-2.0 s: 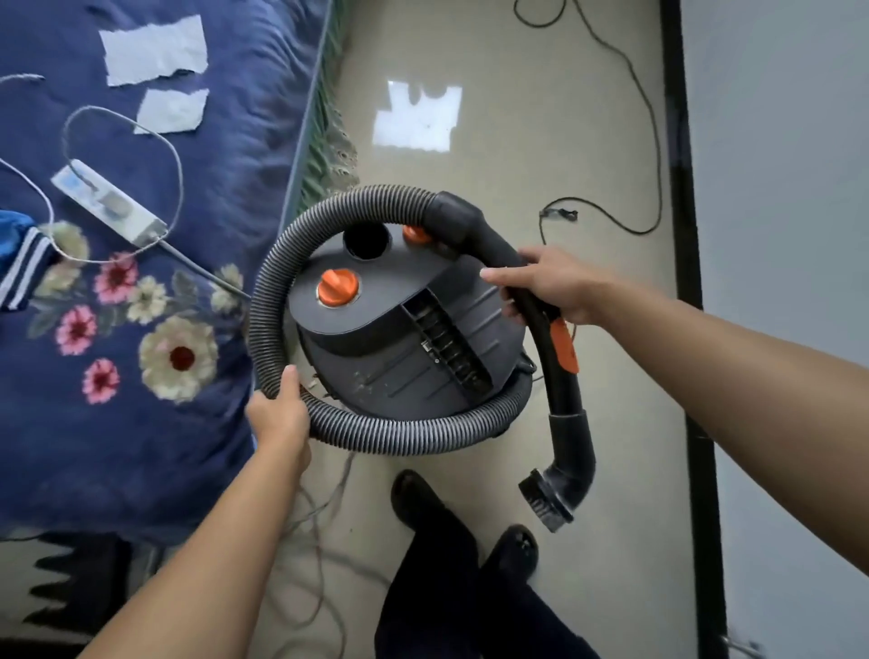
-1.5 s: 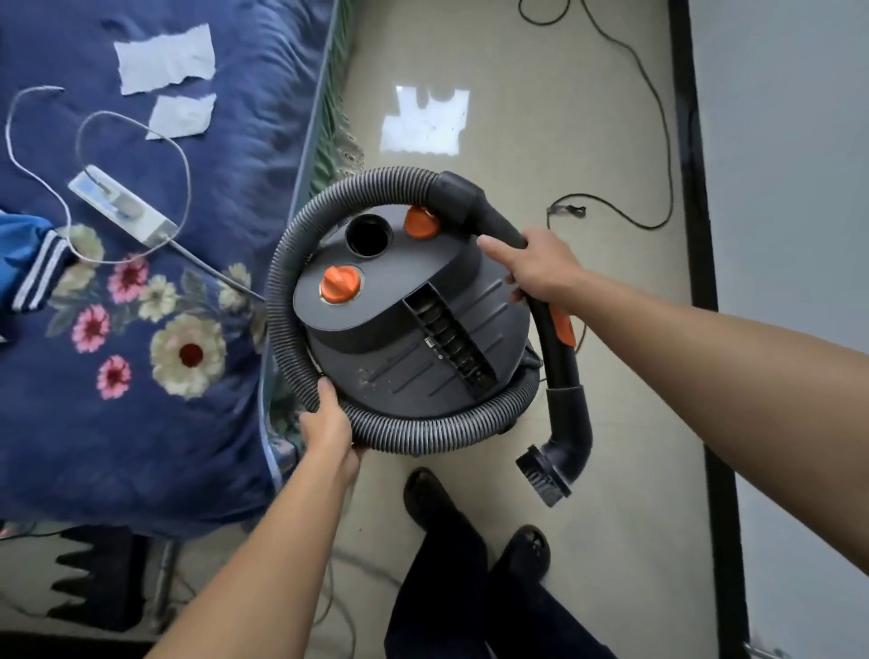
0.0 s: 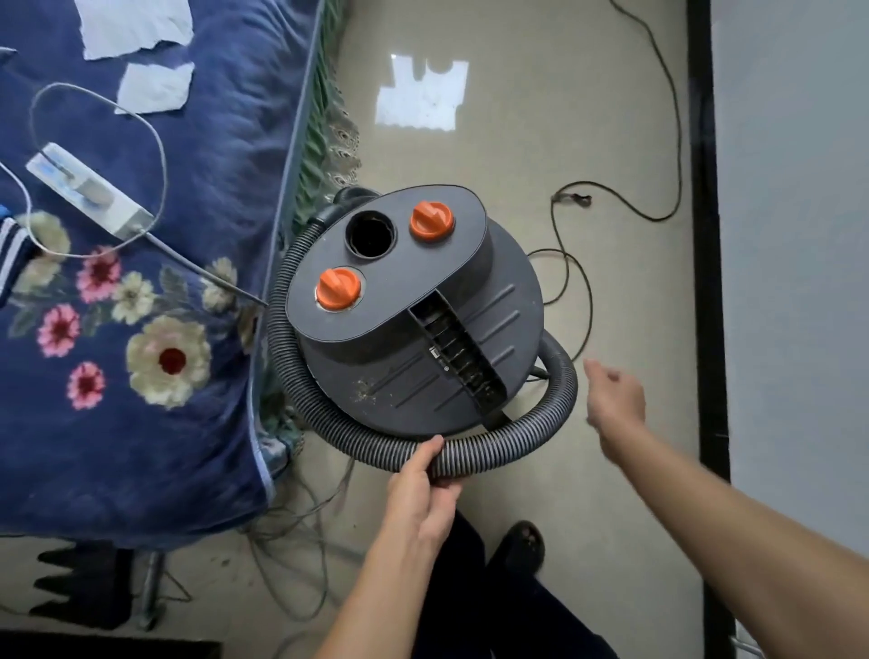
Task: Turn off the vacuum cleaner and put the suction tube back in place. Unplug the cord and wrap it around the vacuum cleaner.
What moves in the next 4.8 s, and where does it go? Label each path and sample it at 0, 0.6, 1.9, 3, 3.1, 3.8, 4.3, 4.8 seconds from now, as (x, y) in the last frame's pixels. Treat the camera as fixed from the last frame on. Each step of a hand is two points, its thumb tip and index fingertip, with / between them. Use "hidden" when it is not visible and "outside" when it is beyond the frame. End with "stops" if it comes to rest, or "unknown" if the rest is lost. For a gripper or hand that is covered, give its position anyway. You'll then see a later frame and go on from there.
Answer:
gray ribbed suction hose with brush nozzle: (306, 394) (294, 395) (582, 248) stops
black power cord with plug: (678, 149) (678, 149) (678, 149) (678, 149) (678, 149) (678, 149) (678, 149) outside
left hand: (451, 441)/(444, 431) (452, 438)/(450, 436) (850, 48)/(832, 53) outside outside outside outside outside
right hand: (588, 360)/(582, 380) (501, 410)/(525, 408) outside outside outside outside outside outside

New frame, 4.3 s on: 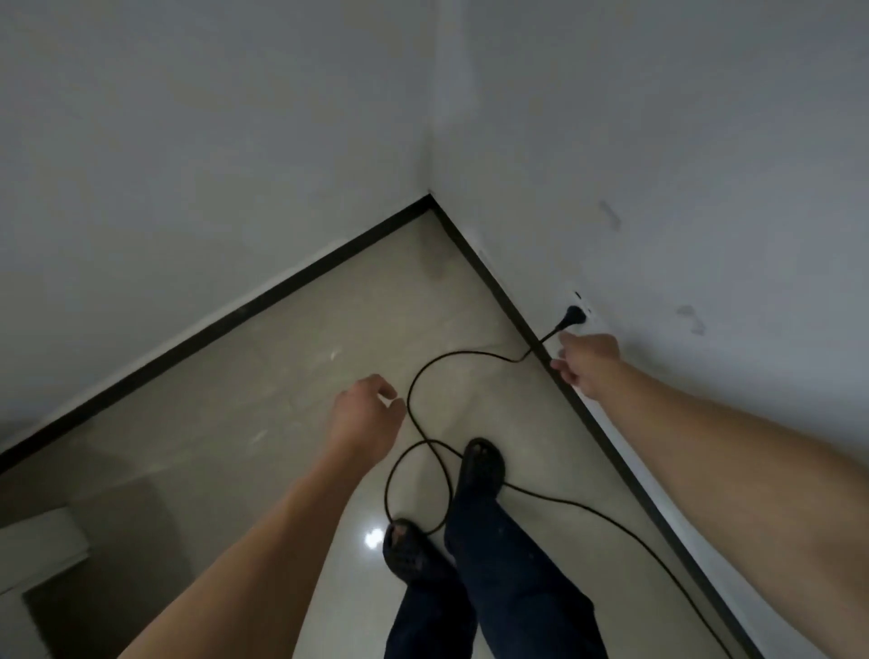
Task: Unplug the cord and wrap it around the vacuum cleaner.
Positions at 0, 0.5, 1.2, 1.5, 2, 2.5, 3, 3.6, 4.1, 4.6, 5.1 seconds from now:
black power cord with plug: (441, 446) (445, 406) (426, 389) (428, 396) (461, 391) outside hidden hidden hidden hidden hidden
left hand: (397, 398)/(394, 397) (421, 370)/(422, 370) (371, 347)/(370, 348) (373, 331)/(371, 332) (452, 413)/(479, 374) (780, 610)/(666, 630) unknown
right hand: (557, 336)/(559, 353) (556, 328)/(551, 333) (552, 320)/(553, 332) (487, 375)/(470, 383) (581, 404)/(565, 397) outside outside outside unknown

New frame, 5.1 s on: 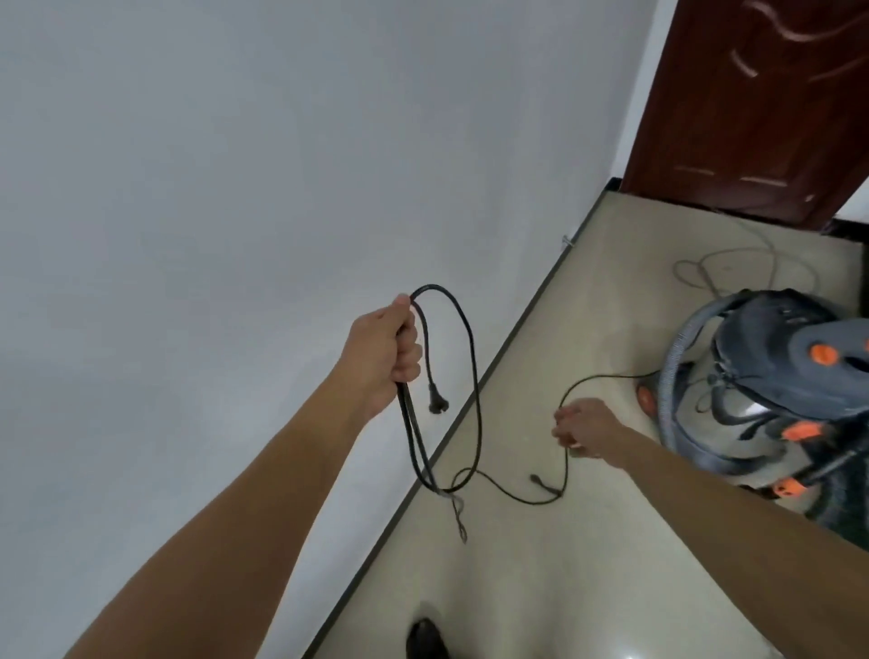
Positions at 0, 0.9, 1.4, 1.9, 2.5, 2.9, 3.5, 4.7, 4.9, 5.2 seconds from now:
black power cord with plug: (455, 442) (476, 198) (594, 223) (653, 173) (753, 73) (829, 21) (859, 25) outside outside outside
left hand: (408, 303)/(401, 328) outside/(449, 4) (577, 175)/(578, 183) (653, 141)/(644, 149) (788, 12)/(784, 15) outside outside outside outside outside
right hand: (555, 432)/(556, 425) (595, 380)/(607, 387) (674, 161)/(674, 161) (826, 109)/(805, 105) (673, 180)/(697, 185) (730, 126)/(756, 141) (819, 197)/(798, 198) (772, 201)/(775, 203) (831, 173)/(843, 208) (819, 184)/(797, 184)

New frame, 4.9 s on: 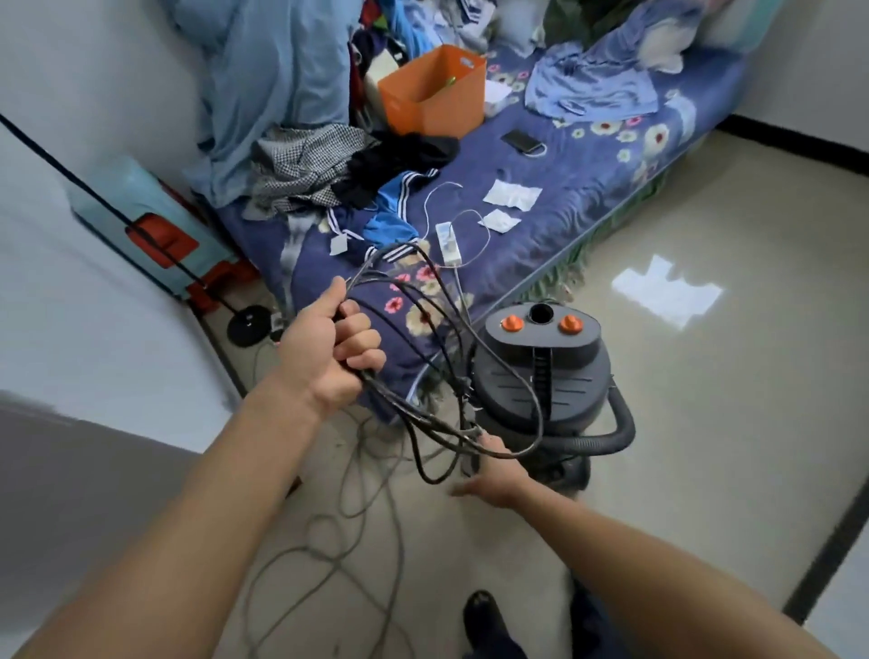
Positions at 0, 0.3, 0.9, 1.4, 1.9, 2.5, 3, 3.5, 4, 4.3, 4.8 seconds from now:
black power cord with plug: (434, 380) (398, 386) (552, 406) (672, 377) (700, 365) (743, 343) (691, 330) (608, 353) (548, 367) (542, 367) (596, 385)
left hand: (345, 276)/(343, 312) (301, 263)/(296, 299) (559, 352)/(549, 358) (705, 421)/(685, 399) (734, 383)/(721, 371) (791, 319)/(749, 365) (603, 249)/(626, 275) (531, 303)/(543, 325) (515, 312)/(512, 333) (501, 318)/(510, 334) (548, 366)/(539, 367)
right hand: (447, 492)/(467, 436) (490, 470)/(509, 493) (678, 349)/(677, 347) (743, 300)/(761, 292) (781, 301)/(806, 295) (779, 276)/(763, 298) (699, 304)/(643, 346) (687, 300)/(639, 326) (548, 348)/(538, 331) (528, 396)/(535, 367) (598, 400)/(604, 398)

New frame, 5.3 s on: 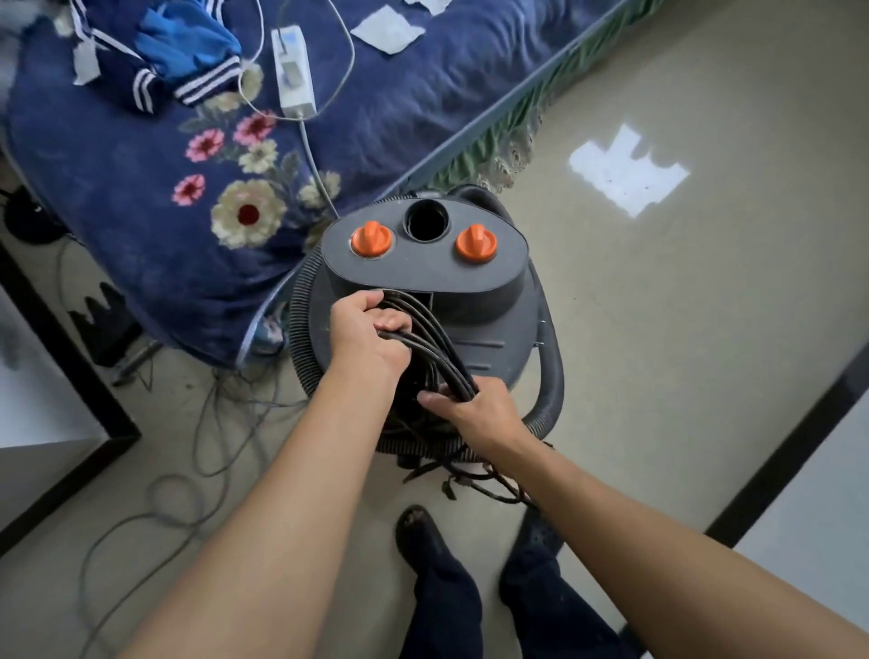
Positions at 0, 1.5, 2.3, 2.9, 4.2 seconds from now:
gray canister vacuum cleaner with orange knobs: (428, 312) (428, 312) (368, 455) (208, 594) outside
gray ribbed suction hose with brush nozzle: (306, 360) (306, 360) (112, 531) outside outside
black power cord with plug: (448, 380) (378, 378) (338, 529) outside outside
left hand: (390, 301)/(363, 314) (275, 402)/(261, 391) (251, 480)/(233, 475) outside outside
right hand: (415, 399)/(433, 405) (414, 315)/(434, 320) (340, 504)/(367, 484) outside/(189, 623) outside

